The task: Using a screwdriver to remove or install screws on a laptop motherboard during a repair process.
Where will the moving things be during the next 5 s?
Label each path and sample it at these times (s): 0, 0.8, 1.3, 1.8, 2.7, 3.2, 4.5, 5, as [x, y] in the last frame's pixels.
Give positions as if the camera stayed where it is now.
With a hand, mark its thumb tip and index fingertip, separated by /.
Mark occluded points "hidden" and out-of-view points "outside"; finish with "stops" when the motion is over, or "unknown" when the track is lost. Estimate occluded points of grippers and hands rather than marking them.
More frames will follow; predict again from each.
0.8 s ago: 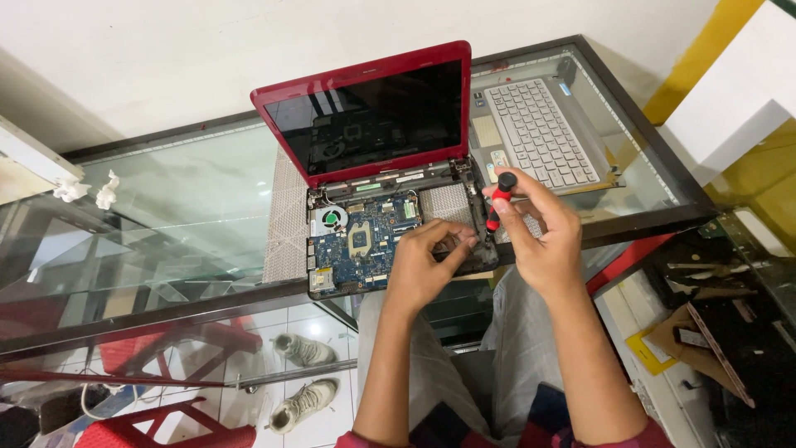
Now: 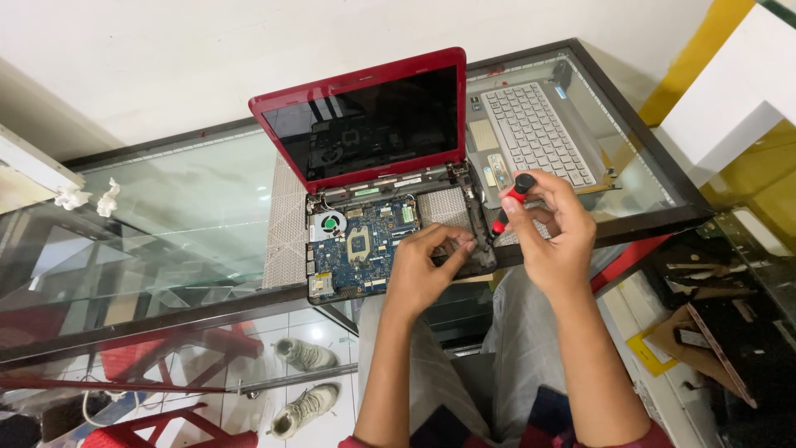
red and black screwdriver: [509, 208] [502, 209] [502, 206] [490, 214] [476, 226] [490, 205] [488, 211] [478, 214]
left hand: [472, 246]/[471, 240] [474, 245]/[477, 234] [486, 234]/[494, 216] [484, 236]/[491, 216] [488, 248]/[482, 228] [482, 240]/[484, 218] [488, 243]/[485, 217] [486, 242]/[478, 225]
right hand: [507, 199]/[518, 174] [499, 203]/[508, 176] [498, 201]/[506, 174] [497, 207]/[484, 178] [477, 220]/[469, 194] [500, 203]/[501, 161] [493, 207]/[495, 167] [474, 217]/[473, 189]

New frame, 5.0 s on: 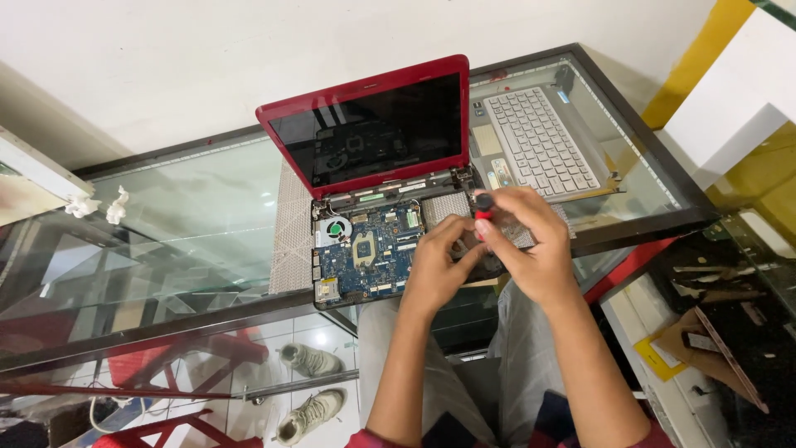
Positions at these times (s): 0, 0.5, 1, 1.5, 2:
left hand: [491, 247]/[483, 231] [488, 243]/[491, 223] [493, 243]/[486, 224] [440, 217]/[412, 197] [440, 247]/[436, 227]
right hand: [479, 222]/[478, 195] [495, 212]/[487, 194] [497, 211]/[544, 153] [506, 208]/[528, 202] [497, 205]/[502, 192]

